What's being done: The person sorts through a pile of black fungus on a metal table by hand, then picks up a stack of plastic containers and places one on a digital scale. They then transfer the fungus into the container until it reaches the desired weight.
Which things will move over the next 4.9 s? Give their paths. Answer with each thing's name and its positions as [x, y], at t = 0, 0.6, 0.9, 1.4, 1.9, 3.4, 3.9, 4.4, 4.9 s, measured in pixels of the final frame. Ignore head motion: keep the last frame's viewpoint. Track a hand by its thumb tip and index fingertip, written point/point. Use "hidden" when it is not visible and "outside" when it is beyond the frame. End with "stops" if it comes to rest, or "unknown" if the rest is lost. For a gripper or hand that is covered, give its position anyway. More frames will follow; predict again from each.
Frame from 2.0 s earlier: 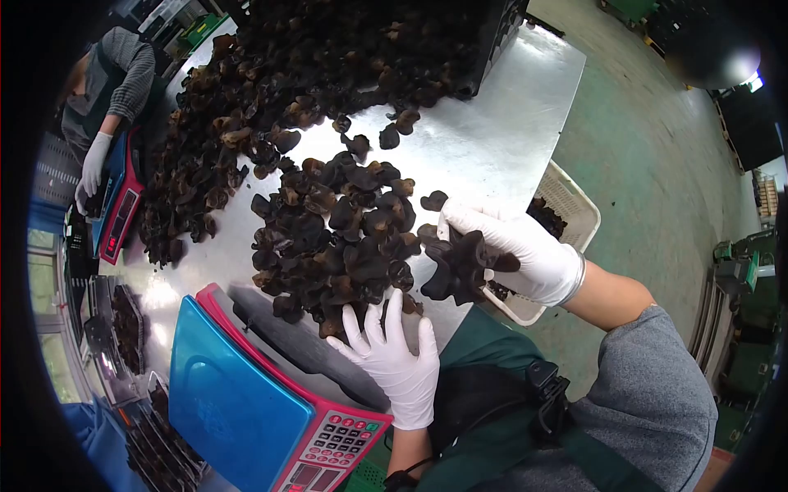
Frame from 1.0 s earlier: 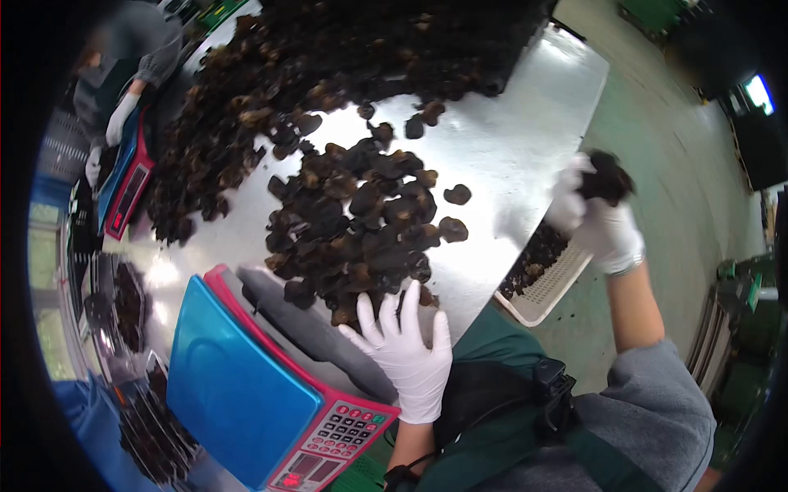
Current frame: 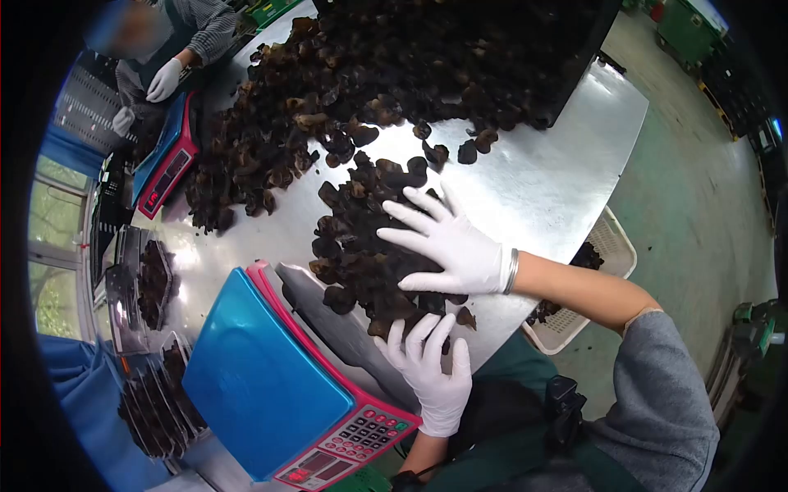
right hand: [404, 284]/[387, 228] [394, 157]/[384, 128] [387, 163]/[386, 135] [412, 126]/[406, 91] [397, 156]/[394, 131] [455, 79]/[450, 89] [453, 141]/[444, 125] [556, 132]/[558, 114] [554, 189]/[547, 160]

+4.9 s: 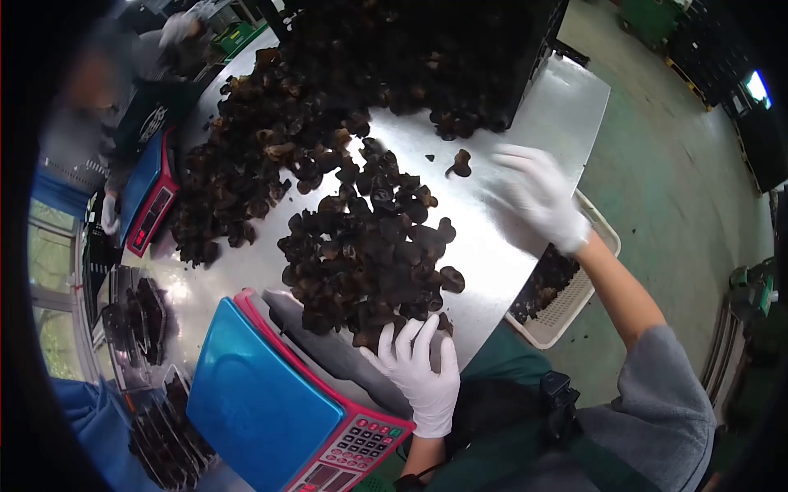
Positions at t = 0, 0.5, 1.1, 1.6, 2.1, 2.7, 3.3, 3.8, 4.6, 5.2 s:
left hand: [441, 339]/[435, 317] [474, 371]/[474, 356] [468, 437]/[476, 428] outside unknown
right hand: [512, 189]/[502, 162] [560, 181]/[564, 177] [408, 204]/[399, 190] [456, 155]/[449, 150] [626, 218]/[626, 208] [598, 255]/[597, 237] [577, 251]/[579, 235] [563, 254]/[565, 239] [548, 256]/[549, 243] [556, 255]/[556, 244]

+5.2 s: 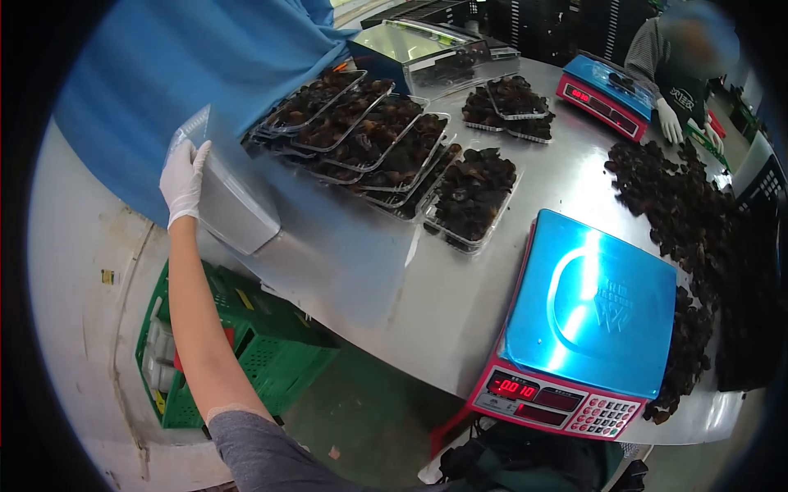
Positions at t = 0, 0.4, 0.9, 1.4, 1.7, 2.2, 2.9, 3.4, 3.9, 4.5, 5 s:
stack of clear plastic containers: [224, 188] [222, 196] [225, 195] [229, 204] [226, 207] [217, 201] [226, 193] [223, 206] [287, 273] [353, 258] [401, 305]
left hand: [209, 142]/[191, 162] [210, 142]/[191, 162] [208, 146]/[189, 167] [209, 119]/[190, 137] [202, 130]/[183, 152] [155, 162]/[150, 152] [225, 254]/[232, 242] [226, 270]/[240, 255] [282, 361]/[295, 337] [305, 355]/[309, 334] [318, 386]/[293, 375]
right hand: [643, 458]/[647, 455] [641, 461]/[644, 457] [642, 463]/[644, 460] [642, 462]/[643, 459] [640, 465]/[641, 462] [705, 464]/[710, 455] [267, 234]/[272, 189] [260, 260]/[265, 208] [346, 465]/[358, 373] [432, 468]/[421, 397] [603, 456]/[590, 439]

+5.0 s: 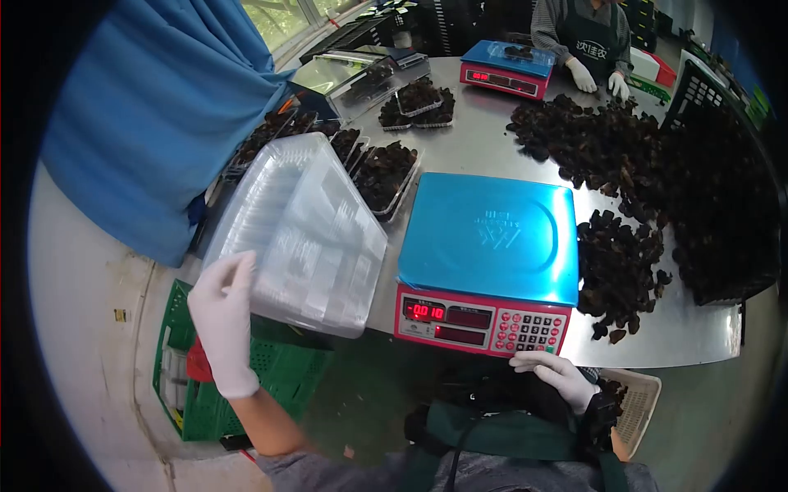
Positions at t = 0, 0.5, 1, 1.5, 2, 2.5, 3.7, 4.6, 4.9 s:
heap of black fungus pieces: [618, 271] [618, 271] [618, 271] [618, 271] [618, 271] [625, 275] [524, 200] [502, 226] [499, 223]
left hand: [245, 259]/[238, 262] [261, 248]/[250, 272] [262, 243]/[253, 266] [253, 239]/[249, 262] [514, 265]/[507, 266] [611, 305]/[619, 244] [516, 217]/[521, 168] [479, 228]/[470, 203] [407, 256]/[408, 235]
right hand: [533, 370]/[516, 355] [554, 380]/[539, 369] [552, 378]/[538, 370] [550, 378]/[536, 371] [565, 385]/[555, 376] [635, 321]/[661, 257] [561, 212]/[540, 177] [527, 194]/[522, 165] [594, 227]/[597, 202]

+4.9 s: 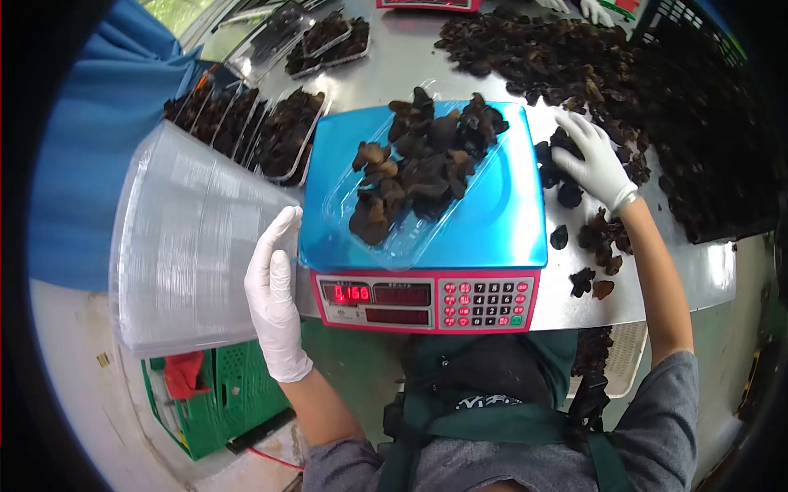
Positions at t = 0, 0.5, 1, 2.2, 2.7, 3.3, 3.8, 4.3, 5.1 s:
clear plastic container: [412, 181] [412, 181] [412, 181] [412, 181] [412, 181] [412, 181] [415, 179] [398, 173] [291, 131]
heap of black fungus pieces: [422, 162] [422, 162] [422, 162] [422, 162] [422, 162] [422, 162] [427, 167] [395, 156] [286, 126]
small handful of black fungus: [566, 166] [575, 178] [568, 184] [453, 136] [453, 136] [453, 136] hidden hidden hidden
left hand: [279, 246]/[288, 211] [292, 276]/[285, 255] [295, 295]/[293, 276] [280, 296]/[282, 277] [158, 362]/[130, 398] [129, 345]/[148, 355] [316, 281]/[310, 266] [325, 238]/[328, 245] [264, 173]/[253, 177]
right hand: [561, 152]/[561, 120] [581, 172]/[586, 171] [564, 185]/[562, 175] [466, 74]/[443, 61] [522, 122]/[500, 109] [504, 113]/[490, 102] [507, 109]/[506, 103] [456, 98]/[456, 98] [307, 75]/[313, 77]

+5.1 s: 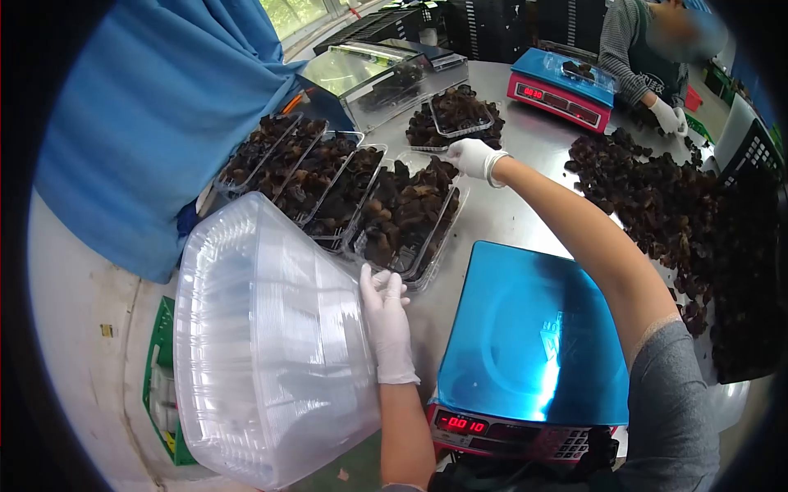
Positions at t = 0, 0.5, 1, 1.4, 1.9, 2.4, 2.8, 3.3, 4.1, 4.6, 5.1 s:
stack of clear plastic containers: [273, 344] [273, 344] [263, 337] [298, 344] [311, 346] [306, 340] [308, 340] [314, 349] [333, 377] stops
clear plastic container: hidden hidden hidden hidden hidden hidden hidden hidden [247, 172] [605, 336] [594, 350]
left hand: [392, 274]/[368, 264] [405, 286]/[370, 275] outside [270, 353]/[248, 355] [262, 300]/[253, 321] [269, 259]/[260, 259] [254, 252]/[256, 254] [269, 237]/[255, 248] outside [636, 400]/[636, 394] [638, 440]/[656, 403]
right hand: [444, 161]/[447, 163] [415, 129]/[408, 126] [273, 418]/[231, 373] [585, 390]/[568, 370] [694, 398]/[687, 394] [693, 398]/[691, 389] [690, 400]/[686, 391] [688, 400]/[685, 391] [679, 400]/[682, 392] [682, 407]/[685, 398] [674, 388]/[685, 366]

